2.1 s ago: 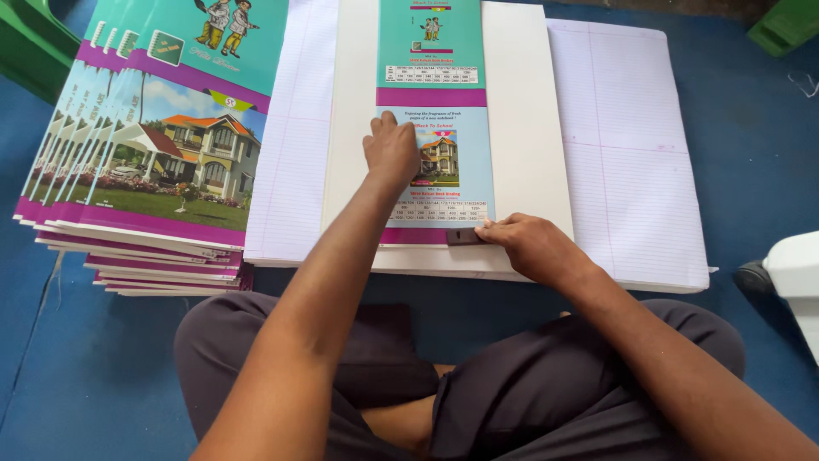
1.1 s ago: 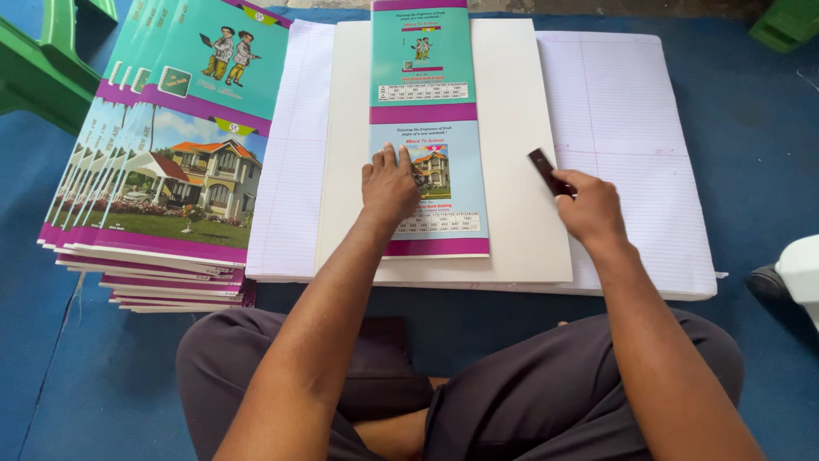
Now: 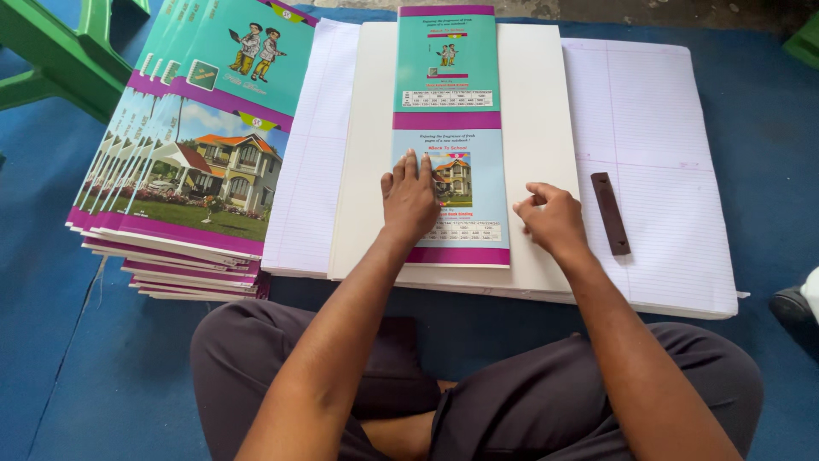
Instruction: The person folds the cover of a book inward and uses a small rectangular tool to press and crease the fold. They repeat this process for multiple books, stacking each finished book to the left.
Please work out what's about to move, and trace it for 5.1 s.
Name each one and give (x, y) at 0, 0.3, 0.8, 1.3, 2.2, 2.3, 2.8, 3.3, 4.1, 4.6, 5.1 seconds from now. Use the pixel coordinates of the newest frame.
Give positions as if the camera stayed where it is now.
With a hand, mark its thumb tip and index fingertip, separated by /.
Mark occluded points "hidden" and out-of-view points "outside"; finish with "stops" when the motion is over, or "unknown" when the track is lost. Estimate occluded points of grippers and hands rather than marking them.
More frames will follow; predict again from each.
teal and purple printed book cover: (448, 122) (448, 125) (449, 115) (448, 107) (363, 129) (352, 115) (314, 106) (242, 100) (202, 101) (216, 113) (216, 113)
left hand: (429, 183)/(423, 155) (437, 187)/(425, 161) (517, 184)/(461, 149) (496, 151)/(456, 125) (332, 115)/(345, 120) (314, 115)/(326, 117) (234, 136)/(235, 115) (158, 113)/(153, 81) (130, 113)/(111, 83) (274, 149)/(260, 135) (323, 177)/(298, 158)
right hand: (519, 207)/(531, 187) (499, 217)/(517, 193) (497, 216)/(497, 193) (507, 198)/(497, 170) (514, 222)/(524, 199) (513, 225)/(523, 201) (506, 223)/(514, 205) (478, 206)/(487, 189) (447, 193)/(455, 177) (460, 196)/(464, 184) (482, 202)/(508, 202)

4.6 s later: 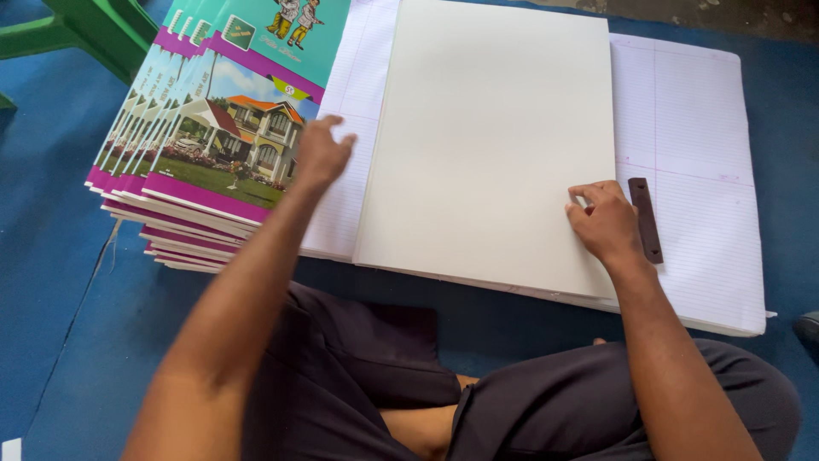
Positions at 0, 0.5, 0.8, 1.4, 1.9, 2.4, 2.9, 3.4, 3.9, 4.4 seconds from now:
teal and purple printed book cover: (491, 136) (491, 136) (511, 147) (561, 157) (616, 168) (662, 178) (644, 174) (651, 184) (658, 187) (668, 177)
left hand: (356, 136)/(340, 118) (412, 173)/(383, 149) (413, 171)/(384, 147) (444, 184)/(410, 157) (464, 179)/(425, 162) (491, 184)/(469, 193) (474, 193)/(458, 192) (483, 196)/(466, 196) (497, 200)/(478, 205) (510, 197)/(492, 192)
right hand: (570, 208)/(572, 194) (592, 216)/(613, 217) (597, 216)/(623, 210) (677, 231)/(695, 199) (758, 243)/(764, 211) outside/(818, 228) outside/(816, 210) outside outside outside

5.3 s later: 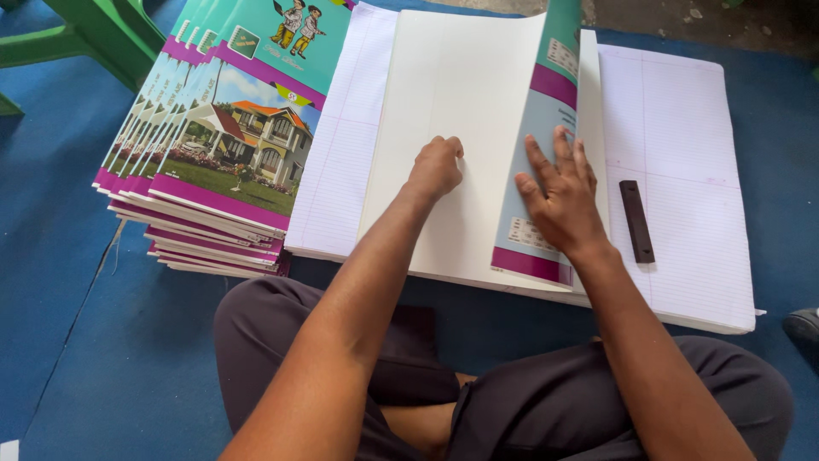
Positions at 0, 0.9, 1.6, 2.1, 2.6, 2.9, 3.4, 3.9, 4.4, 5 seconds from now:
teal and purple printed book cover: (531, 141) (514, 120) (510, 111) (504, 122) (501, 126) (500, 126) (504, 125) (507, 123) (506, 127) (498, 134)
left hand: (447, 165)/(458, 156) (474, 131)/(465, 157) (468, 127)/(468, 150) (462, 139)/(444, 138) (447, 152)/(437, 146) (444, 152)/(434, 144) (441, 149)/(437, 142) (441, 147)/(440, 144) (441, 148)/(441, 145) (450, 146)/(453, 130)
right hand: (519, 178)/(529, 141) (474, 177)/(484, 152) (533, 107)/(537, 79) (518, 130)/(538, 92) (512, 136)/(532, 97) (510, 138)/(529, 100) (513, 136)/(532, 97) (514, 137)/(533, 98) (511, 142)/(533, 103) (501, 149)/(520, 112)

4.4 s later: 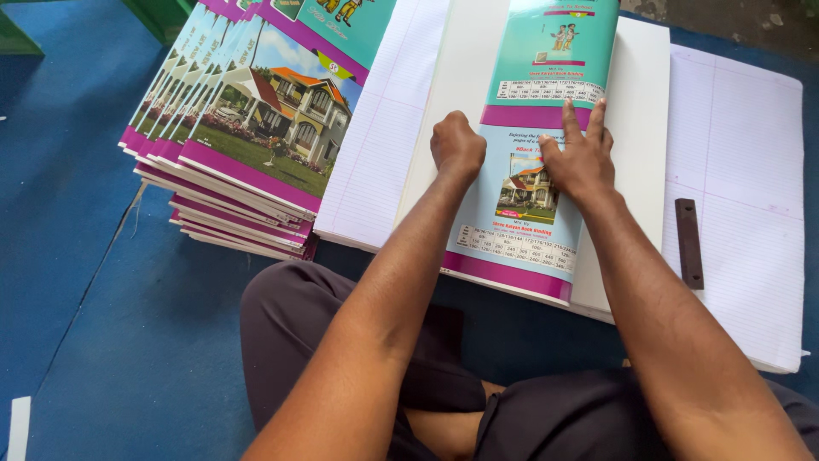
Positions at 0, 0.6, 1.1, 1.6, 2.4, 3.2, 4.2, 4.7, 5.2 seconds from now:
dark brown rectangular creasing tool: (688, 243) (688, 243) (688, 243) (688, 243) (688, 243) (688, 243) (640, 258) (606, 164) (517, 159)
teal and purple printed book cover: (537, 123) (529, 129) (516, 137) (512, 142) (506, 141) (511, 141) (496, 137) (503, 138) (509, 139)
left hand: (467, 138)/(467, 134) (476, 137)/(481, 120) (478, 152)/(484, 142) (478, 184)/(475, 143) (475, 182)/(501, 127) (486, 186)/(501, 146) (471, 184)/(488, 135) (479, 184)/(496, 137) (486, 188)/(499, 139)
right hand: (542, 139)/(570, 100) (530, 145)/(555, 108) (517, 157)/(543, 121) (508, 158)/(551, 123) (509, 167)/(545, 131) (594, 163)/(603, 160) (642, 260)/(664, 215) (631, 192)/(630, 164) (564, 177)/(537, 162)

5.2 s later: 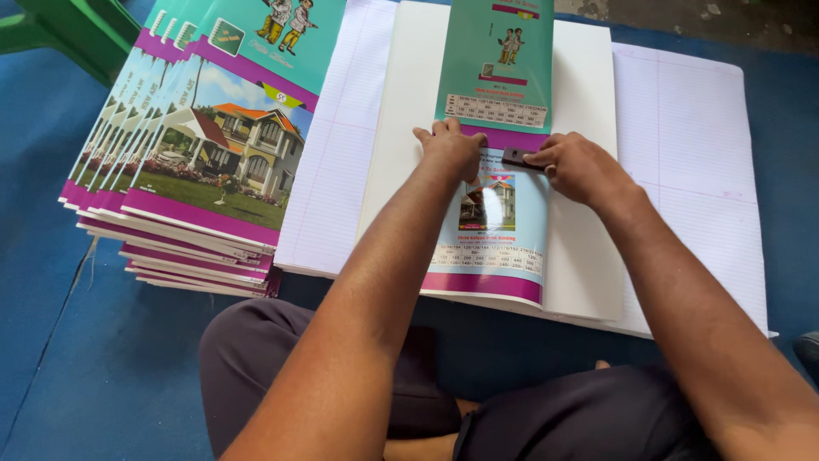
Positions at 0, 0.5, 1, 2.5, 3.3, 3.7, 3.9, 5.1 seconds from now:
dark brown rectangular creasing tool: (529, 160) (536, 150) (535, 122) (528, 85) (527, 65) (531, 47) (531, 40) (532, 21)
teal and purple printed book cover: (494, 138) (495, 143) (494, 148) (492, 157) (492, 162) (494, 169) stops
left hand: (476, 188)/(484, 139) (476, 190)/(486, 141) (472, 194)/(490, 144) (484, 176)/(490, 150) (479, 188)/(492, 153) (471, 214)/(494, 159) (472, 215)/(495, 159) (479, 208)/(493, 162)
right hand: (550, 170)/(523, 158) (547, 161)/(530, 157) (541, 133)/(534, 136) (537, 100)/(543, 105) (540, 83)/(542, 87) (543, 67)/(545, 72) (544, 60)/(546, 65) (551, 53)/(547, 39)

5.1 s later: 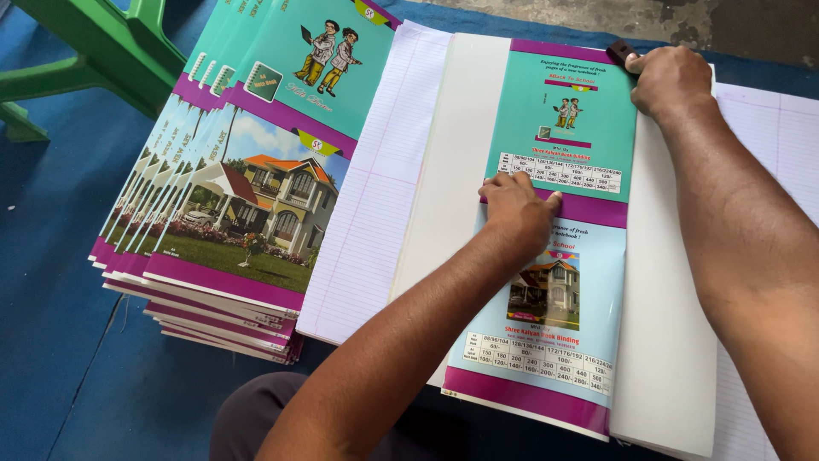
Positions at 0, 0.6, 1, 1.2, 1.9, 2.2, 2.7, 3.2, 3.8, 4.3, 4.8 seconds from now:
dark brown rectangular creasing tool: (627, 59) (618, 88) (608, 112) (603, 128) (595, 154) (601, 150) (600, 145) (591, 181) (586, 206) (583, 236) (574, 269)
teal and purple printed book cover: (558, 205) (552, 192) (551, 183) (549, 176) (551, 167) (556, 161) (556, 154) (551, 150) stops
left hand: (537, 244)/(556, 194) (545, 204)/(554, 187) (528, 207)/(550, 175) (536, 181)/(540, 166) (527, 220)/(529, 156) (532, 213)/(534, 149) (536, 206)/(537, 145) (531, 200)/(532, 140) stops
right hand: (631, 76)/(626, 60) (628, 113)/(614, 92) (617, 139)/(604, 113) (609, 155)/(598, 130) (611, 184)/(592, 154) (626, 173)/(606, 144) (628, 166)/(604, 137) (616, 201)/(594, 170) (615, 226)/(589, 198) (610, 258)/(586, 227) (604, 281)/(580, 263)

